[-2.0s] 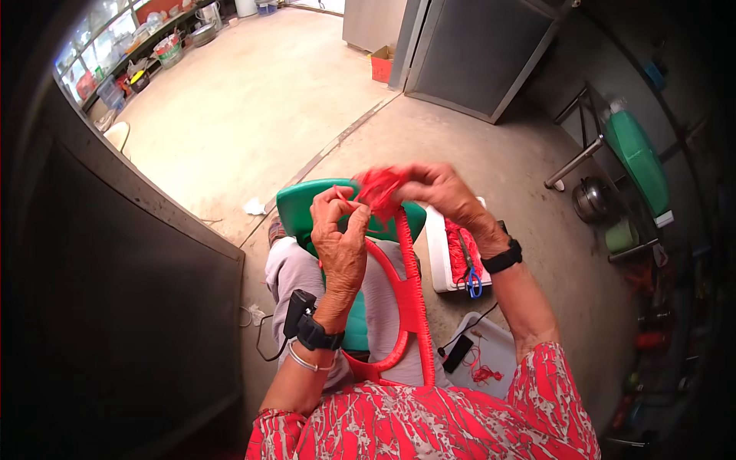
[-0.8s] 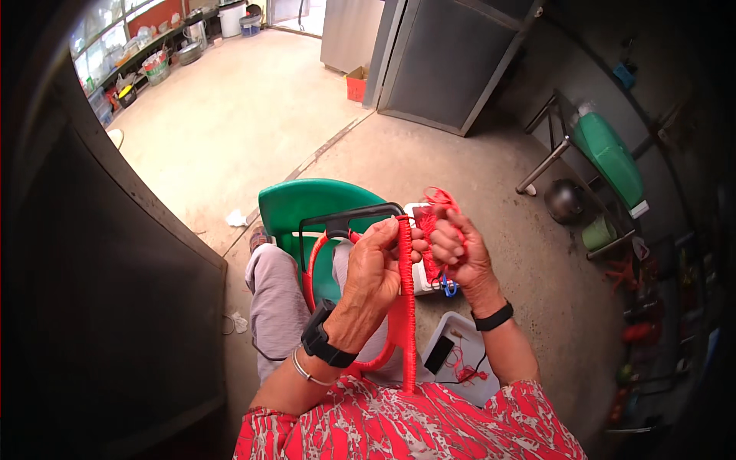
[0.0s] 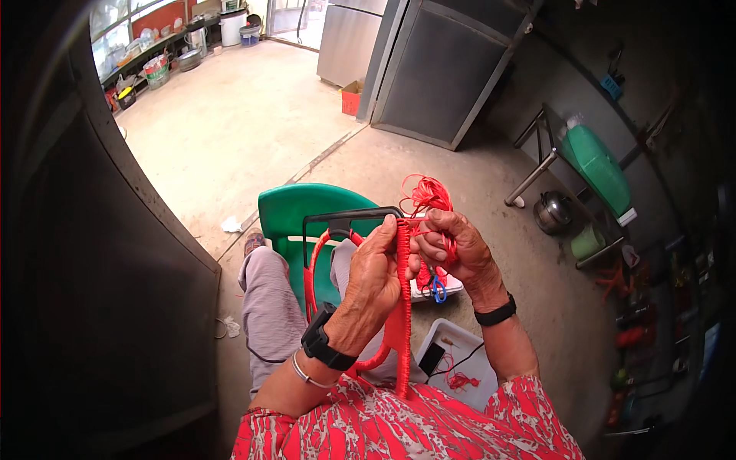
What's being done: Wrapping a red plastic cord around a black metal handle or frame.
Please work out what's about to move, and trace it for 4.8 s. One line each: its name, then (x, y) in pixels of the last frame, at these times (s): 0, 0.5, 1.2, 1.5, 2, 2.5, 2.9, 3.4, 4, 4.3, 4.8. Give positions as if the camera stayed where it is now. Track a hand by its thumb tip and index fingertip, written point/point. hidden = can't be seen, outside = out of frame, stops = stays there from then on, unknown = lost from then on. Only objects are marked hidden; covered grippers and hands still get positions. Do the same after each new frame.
bundle of red plastic cord: (436, 209) (445, 217) (452, 186) (448, 186) (453, 176) (361, 214) (361, 220) (373, 225) (419, 192) (535, 139) (639, 193)
left hand: (382, 217)/(403, 225) (386, 219)/(409, 228) (398, 221)/(407, 233) (402, 223)/(402, 236) (389, 214)/(409, 224) (360, 215)/(388, 212) (367, 219)/(382, 209) (370, 217)/(392, 223) (377, 220)/(400, 226) (394, 218)/(408, 220) (400, 220)/(407, 223)
right hand: (435, 209)/(440, 232) (450, 220)/(459, 245) (449, 188)/(452, 226) (446, 193)/(449, 224) (444, 172)/(437, 191) (389, 214)/(387, 206) (390, 228)/(389, 214) (395, 214)/(393, 227) (435, 180)/(422, 184) (550, 139)/(536, 128) (647, 206)/(637, 202)

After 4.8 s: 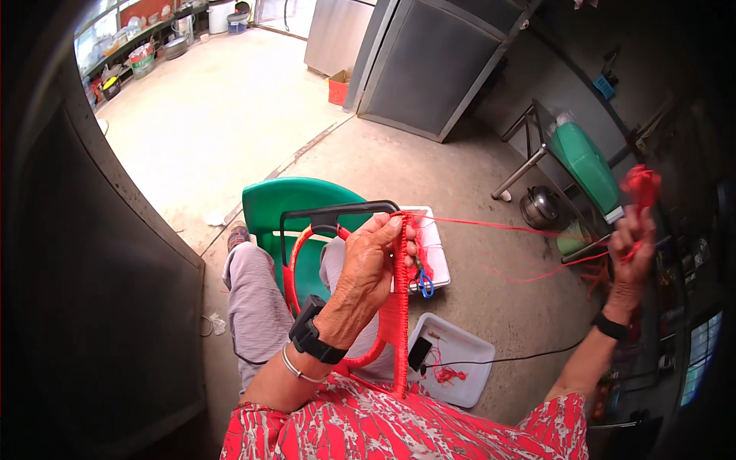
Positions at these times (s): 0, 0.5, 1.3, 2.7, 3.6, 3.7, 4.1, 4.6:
black metal frame partly wrapped in red cord: (399, 302) (400, 300) (398, 304) (382, 291) (370, 288) (372, 287) (367, 287) (390, 291)
bundle of red plastic cord: (639, 198) (420, 218) (384, 235) (388, 199) (334, 207) (336, 206) (333, 182) (530, 158)
left hand: (397, 218)/(403, 221) (397, 221)/(403, 220) (386, 224)/(396, 219) (350, 210)/(349, 210) (330, 215)/(329, 217) (333, 213)/(331, 217) (322, 202)/(317, 212) (366, 188)/(367, 194)
right hand: (646, 211)/(637, 207) (415, 231)/(410, 241) (396, 260)/(387, 240) (394, 212)/(384, 207) (366, 220)/(368, 222) (381, 203)/(385, 201) (360, 175)/(340, 183) (545, 166)/(533, 168)

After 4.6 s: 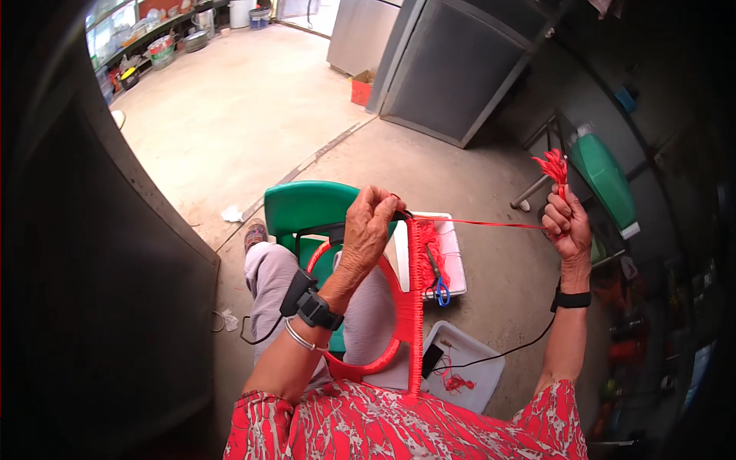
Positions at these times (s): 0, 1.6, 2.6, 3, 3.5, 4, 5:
black metal frame partly wrapped in red cord: (413, 302) (416, 298) (411, 300) (399, 324) (363, 367) (351, 383) (403, 338)
bundle of red plastic cord: (557, 176) (436, 183) (443, 207) (472, 208) (439, 233) (421, 268) (490, 248)
left hand: (395, 198)/(395, 203) (409, 228)/(417, 215) (392, 226)/(404, 225) (374, 227)/(395, 235) (322, 277)/(354, 275) (315, 310)/(337, 297) (399, 272)/(420, 273)
right hand: (570, 186)/(559, 187) (434, 197)/(443, 213) (441, 225)/(448, 250) (463, 236)/(452, 249) (429, 268)/(425, 279) (412, 309)/(405, 315) (481, 279)/(485, 296)

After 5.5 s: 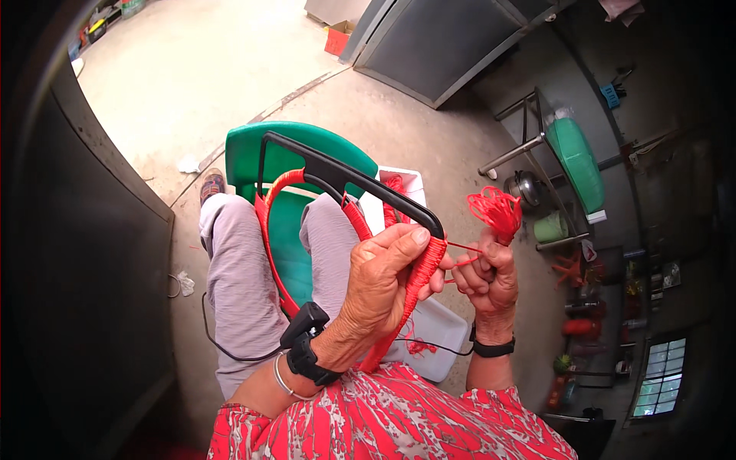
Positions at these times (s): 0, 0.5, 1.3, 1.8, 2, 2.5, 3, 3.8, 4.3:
bundle of red plastic cord: (499, 215) (518, 206) (491, 145) (402, 234) (406, 221) (426, 193) (383, 220) (392, 235) (374, 212)
left hand: (415, 228)/(431, 237) (425, 239)/(432, 245) (434, 230)/(442, 231) (437, 237)/(447, 226) (443, 241)/(448, 227) (426, 250)/(418, 233) (410, 252)/(408, 241) (400, 263)/(384, 209) (383, 223)/(377, 204)
right hand: (488, 244)/(492, 265) (509, 231)/(509, 252) (497, 178)/(492, 165) (447, 226)/(429, 214) (453, 206)/(438, 190) (445, 201)/(438, 189) (416, 230)/(400, 213) (407, 215)/(403, 205) (458, 193)/(441, 178)

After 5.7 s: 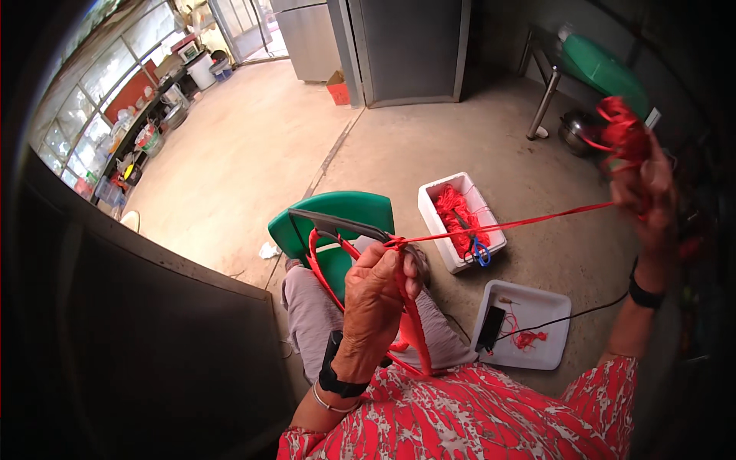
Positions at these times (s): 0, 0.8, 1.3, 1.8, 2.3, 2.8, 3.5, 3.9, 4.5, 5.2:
black metal frame partly wrapped in red cord: (411, 310) (417, 309) (420, 308) (374, 229) (407, 315) stops
bundle of red plastic cord: (624, 144) (456, 217) (536, 167) (329, 334) (538, 147) (399, 130) (333, 207) (325, 199) (370, 182) (382, 233)
left hand: (390, 252)/(398, 257) (406, 246)/(415, 246) (412, 247)/(416, 244) (393, 254)/(416, 235) (379, 243)/(400, 242) (370, 245)/(393, 242) (305, 220)/(303, 200) (291, 218)/(294, 206) (355, 180)/(353, 169) (372, 256)/(366, 249)
right hand: (658, 170)/(626, 132) (459, 231)/(448, 222) (529, 187)/(506, 170) (351, 345)/(320, 296) (532, 153)/(524, 152) (411, 143)/(390, 120) (333, 230)/(335, 195) (364, 186)/(355, 178) (379, 185)/(367, 176) (379, 250)/(368, 226)

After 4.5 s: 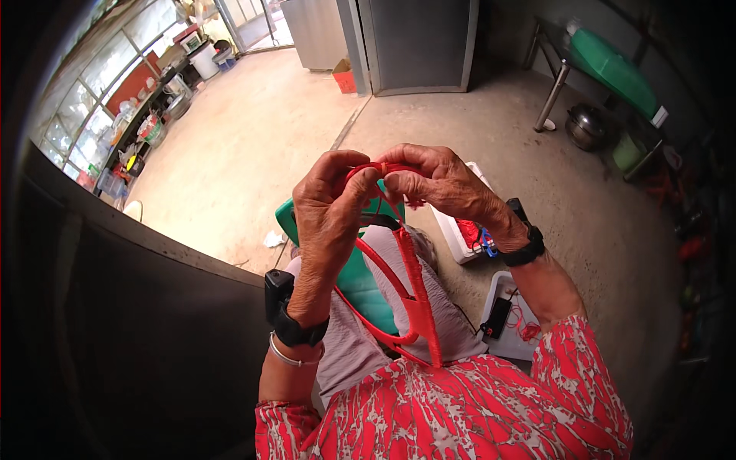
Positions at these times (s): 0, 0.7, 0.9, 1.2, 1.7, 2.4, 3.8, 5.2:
bundle of red plastic cord: (382, 172) (392, 224) (375, 218) (357, 249) (269, 237) (393, 147) (443, 214) (468, 196)
left hand: (367, 170)/(364, 160) (383, 247)/(376, 239) (366, 244)/(365, 241) (338, 253)/(340, 249) (263, 253)/(269, 244) (385, 192)/(378, 188) (394, 234)/(411, 229) (391, 226)/(416, 214)
right hand: (391, 176)/(378, 166) (390, 241)/(378, 216) (404, 212)/(394, 186) (420, 276)/(405, 250) (438, 253)/(433, 252) (405, 146)/(385, 132) (428, 232)/(428, 240) (451, 191)/(475, 212)

